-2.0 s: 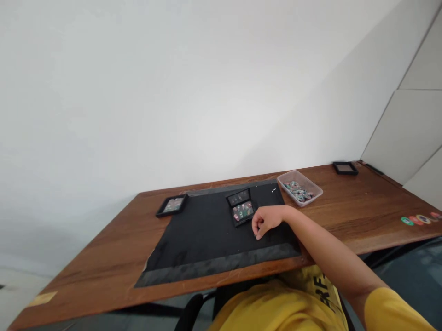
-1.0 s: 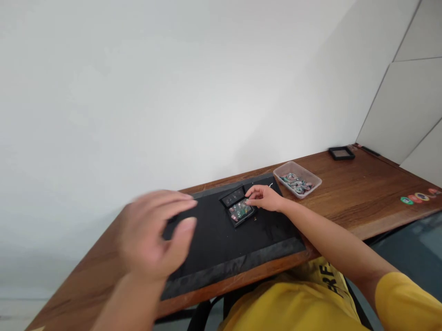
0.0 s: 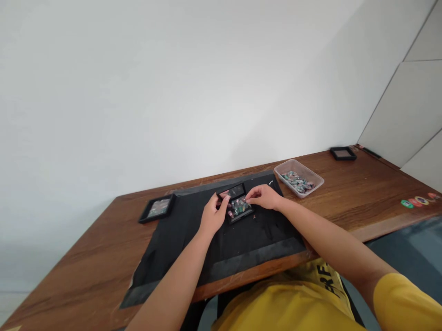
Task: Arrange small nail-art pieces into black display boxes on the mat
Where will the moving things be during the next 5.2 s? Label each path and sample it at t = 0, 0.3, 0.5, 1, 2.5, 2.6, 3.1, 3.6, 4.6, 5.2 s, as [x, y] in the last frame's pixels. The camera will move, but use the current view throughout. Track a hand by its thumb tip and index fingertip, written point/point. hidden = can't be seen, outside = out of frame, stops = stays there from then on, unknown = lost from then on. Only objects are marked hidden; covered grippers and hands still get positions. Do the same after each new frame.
left hand: [228, 194]/[228, 194] [228, 194]/[229, 192] [226, 193]/[227, 192] [227, 193]/[229, 194] [227, 196]/[229, 196] [227, 196]/[229, 196] [231, 199]/[233, 202] [232, 202]/[235, 201] [233, 214]/[236, 196] [230, 217]/[231, 197]
right hand: [243, 202]/[245, 201] [246, 203]/[245, 200] [248, 202]/[244, 198] [248, 210]/[240, 203] [245, 207]/[241, 196] [244, 204]/[242, 193] [242, 200]/[242, 189] [242, 202]/[245, 201] [247, 214]/[249, 211] [245, 213]/[249, 211]

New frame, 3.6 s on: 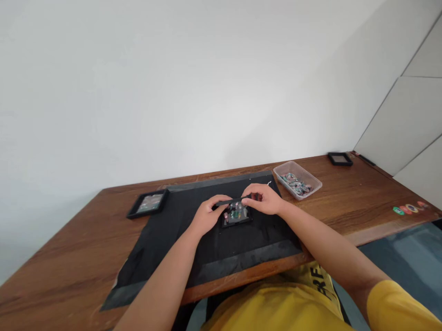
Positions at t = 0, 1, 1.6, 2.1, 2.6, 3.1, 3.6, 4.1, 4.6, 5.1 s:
left hand: [228, 201]/[231, 201] [229, 214]/[232, 195] [226, 217]/[227, 197] [226, 210]/[227, 198] [227, 217]/[226, 198] [226, 212]/[226, 199] [226, 208]/[226, 199] [225, 210]/[226, 199] [227, 216]/[225, 198] [228, 220]/[224, 197]
right hand: [239, 202]/[242, 201] [244, 215]/[246, 212] [242, 214]/[245, 211] [244, 217]/[245, 215] [242, 218]/[242, 216] [242, 219]/[242, 217] [243, 220]/[242, 217] [242, 220]/[242, 217] [244, 224]/[244, 221] [245, 223]/[245, 221]

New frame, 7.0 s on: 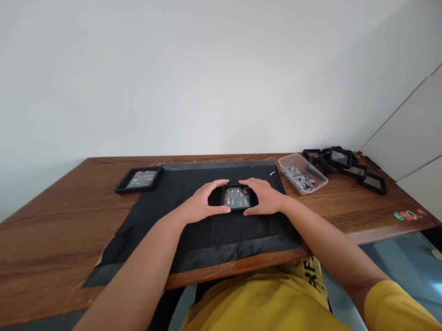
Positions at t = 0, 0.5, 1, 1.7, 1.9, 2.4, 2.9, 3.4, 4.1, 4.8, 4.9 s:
black hinged display box with nail-art pieces: [236, 197] [235, 193] [237, 198] [231, 193] [230, 194] [232, 192] [232, 189] [234, 194] [233, 193] [230, 188] [228, 187]
left hand: [228, 207]/[227, 181] [230, 209]/[229, 180] [239, 198]/[240, 198] [231, 191]/[232, 191] [231, 191]/[231, 192] [239, 200]/[230, 178] [235, 197]/[225, 173] [239, 208]/[225, 175] [238, 206]/[225, 177] [229, 200]/[221, 177] [229, 200]/[218, 177]
right hand: [243, 214]/[236, 182] [240, 210]/[237, 181] [245, 209]/[235, 189] [238, 204]/[237, 191] [236, 203]/[238, 193] [243, 186]/[248, 189] [240, 193]/[245, 193] [246, 187]/[250, 189] [246, 190]/[248, 191] [237, 202]/[240, 195] [241, 189]/[239, 178]

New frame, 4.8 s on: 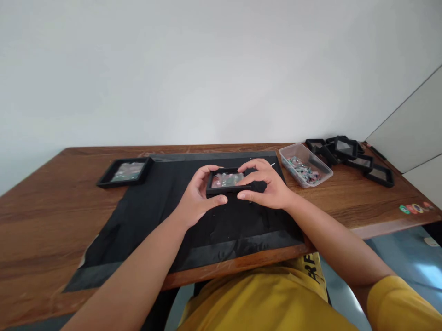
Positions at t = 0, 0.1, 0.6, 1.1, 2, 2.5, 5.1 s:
black hinged display box with nail-art pieces: [227, 182] [225, 181] [229, 181] [232, 176] [232, 175] [233, 175] hidden
left hand: [226, 195]/[217, 170] [226, 195]/[214, 169] [233, 204]/[216, 163] [231, 178]/[222, 208] [233, 185]/[211, 206] [233, 182]/[212, 207] unknown
right hand: [235, 197]/[238, 189] [239, 183]/[236, 171] [232, 190]/[240, 183] [232, 186]/[243, 181] [230, 187]/[246, 185] [231, 184]/[246, 183] [235, 205]/[238, 205]

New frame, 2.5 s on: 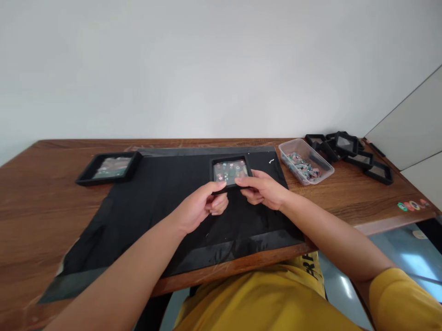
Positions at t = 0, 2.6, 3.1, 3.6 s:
black hinged display box with nail-art pieces: [230, 172] hidden [109, 161] [110, 161]
right hand: [228, 182]/[244, 181] [233, 203]/[236, 203] stops

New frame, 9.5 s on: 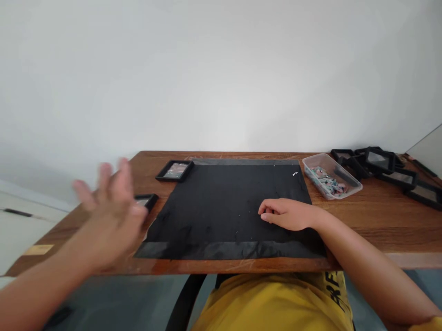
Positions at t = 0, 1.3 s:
right hand: [260, 216]/[261, 219] [371, 152]/[358, 168]

